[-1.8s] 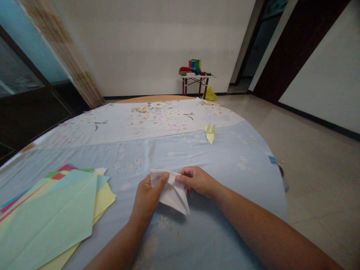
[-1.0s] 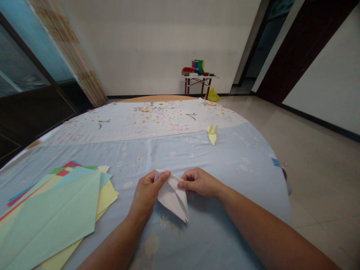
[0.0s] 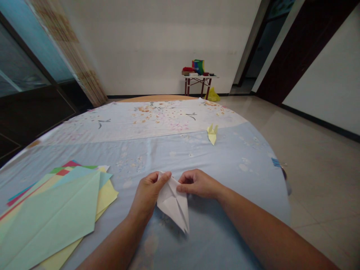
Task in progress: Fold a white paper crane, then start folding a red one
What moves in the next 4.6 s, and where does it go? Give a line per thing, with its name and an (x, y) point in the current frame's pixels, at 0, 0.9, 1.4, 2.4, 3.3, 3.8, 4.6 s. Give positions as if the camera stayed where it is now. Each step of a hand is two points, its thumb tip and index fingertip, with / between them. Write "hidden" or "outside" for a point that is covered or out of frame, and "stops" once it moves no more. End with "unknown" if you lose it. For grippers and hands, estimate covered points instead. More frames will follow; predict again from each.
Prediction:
white folded origami paper: (173, 202) (176, 180) (178, 178) (175, 178) (181, 191) stops
left hand: (170, 174)/(169, 182) (153, 165)/(161, 165) (167, 170)/(178, 171) (175, 175)/(181, 173) (186, 189)/(185, 185) (185, 188)/(185, 185) (173, 177)/(183, 179)
right hand: (177, 191)/(181, 191) (180, 174)/(185, 177) (183, 168)/(186, 172) (181, 170)/(184, 173) (181, 182)/(178, 174) (180, 177)/(181, 176) (178, 177)/(179, 176)

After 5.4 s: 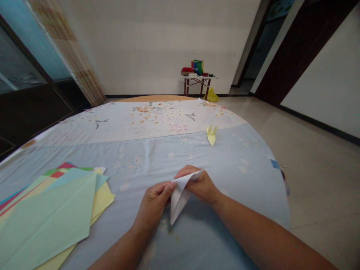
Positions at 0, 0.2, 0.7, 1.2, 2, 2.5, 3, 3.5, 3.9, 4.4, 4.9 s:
white folded origami paper: (181, 193) (180, 194) (180, 193) (181, 193) (182, 197) (182, 196) (184, 194) (182, 191) (182, 194) (182, 203) (182, 209)
left hand: (176, 186)/(180, 186) (174, 185)/(180, 184) (170, 182)/(178, 182) (179, 187)/(182, 185) (175, 185)/(183, 186) (176, 185)/(180, 187) (181, 187)/(182, 189) (179, 184)/(178, 187) (180, 184)/(179, 186) (183, 191)/(181, 189) (187, 199)/(183, 194)
right hand: (179, 184)/(176, 181) (178, 183)/(176, 181) (177, 182)/(175, 180) (177, 188)/(176, 181) (177, 184)/(177, 182) (178, 182)/(176, 180) (178, 178)/(177, 177) (182, 175)/(182, 173) (179, 177)/(180, 176) (179, 179)/(176, 175) (181, 177)/(183, 177)

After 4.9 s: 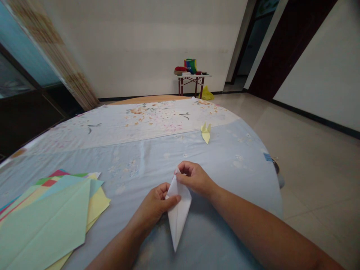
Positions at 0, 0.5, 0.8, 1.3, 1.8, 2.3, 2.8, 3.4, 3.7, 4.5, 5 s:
white folded origami paper: (178, 208) (178, 208) (176, 204) (177, 205) (177, 206) (178, 206) (178, 206) (177, 205) (178, 206) (179, 197) (179, 196)
left hand: (182, 198)/(179, 193) (182, 197)/(179, 192) (180, 193)/(176, 189) (180, 195)/(173, 183) (181, 195)/(173, 181) (182, 196)/(175, 183) (181, 194)/(174, 182) (182, 196)/(177, 184) (180, 199)/(174, 179) (183, 214)/(184, 196) (184, 215)/(189, 196)
right hand: (175, 176)/(178, 177) (178, 169)/(179, 171) (174, 174)/(175, 175) (173, 177)/(177, 180) (174, 174)/(175, 178) (175, 171)/(172, 177) (173, 174)/(174, 179) (174, 173)/(172, 179) (174, 176)/(176, 182) (173, 178)/(175, 179) (174, 179)/(177, 180)

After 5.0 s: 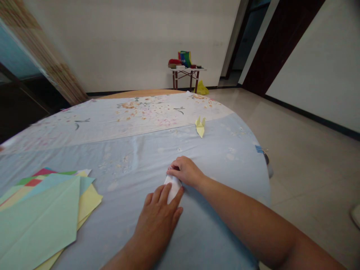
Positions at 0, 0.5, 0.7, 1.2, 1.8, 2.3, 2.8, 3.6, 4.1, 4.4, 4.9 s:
left hand: (178, 208)/(183, 189) (178, 208)/(184, 190) (178, 208)/(184, 190) (178, 209)/(184, 190) (180, 208)/(183, 188) (180, 208)/(183, 189) (180, 208)/(183, 189) (172, 211)/(173, 193) (169, 215)/(170, 200) stops
right hand: (168, 173)/(171, 174) (173, 170)/(179, 166) (175, 179)/(179, 167) (176, 174)/(179, 167) (174, 177)/(178, 167) (173, 171)/(177, 167) (175, 166)/(178, 166) (169, 174)/(174, 164) stops

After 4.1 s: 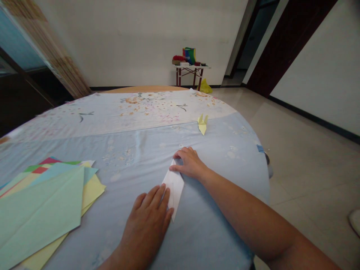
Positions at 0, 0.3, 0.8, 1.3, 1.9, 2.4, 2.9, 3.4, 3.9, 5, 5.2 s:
white folded origami paper: (174, 188) (174, 188) (174, 188) (174, 188) (174, 189) (174, 191) (174, 187) (174, 189) (173, 188) (175, 181) (174, 179)
left hand: (169, 207)/(170, 193) (168, 207)/(170, 192) (168, 208)/(170, 193) (169, 207)/(171, 193) (170, 208)/(170, 192) (172, 211)/(171, 193) (171, 209)/(171, 192) (172, 213)/(173, 193) (172, 240)/(174, 204) (183, 196)/(174, 188) (178, 197)/(173, 186)
right hand: (170, 169)/(175, 159) (170, 169)/(175, 159) (171, 169)/(174, 159) (162, 184)/(165, 161) (166, 175)/(169, 154) (165, 178)/(170, 152) (169, 164)/(177, 141) (167, 177)/(174, 154) (167, 177)/(173, 154) (172, 160)/(173, 157) (173, 162)/(172, 159)

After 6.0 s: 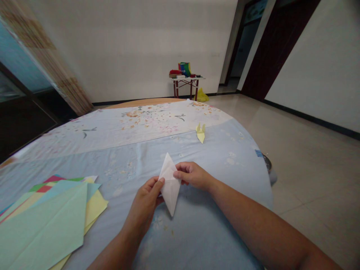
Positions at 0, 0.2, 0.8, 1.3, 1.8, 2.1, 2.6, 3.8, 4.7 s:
white folded origami paper: (169, 185) (166, 180) (166, 178) (163, 180) (165, 181) (168, 177) (167, 178) (170, 176) (167, 177)
right hand: (174, 174)/(171, 173) (171, 176)/(175, 160) (166, 180)/(172, 168) (166, 185)/(172, 181) (175, 182)/(170, 177) (177, 181)/(174, 175) (178, 185)/(174, 179) (179, 178)/(180, 174) (179, 182)/(169, 173)

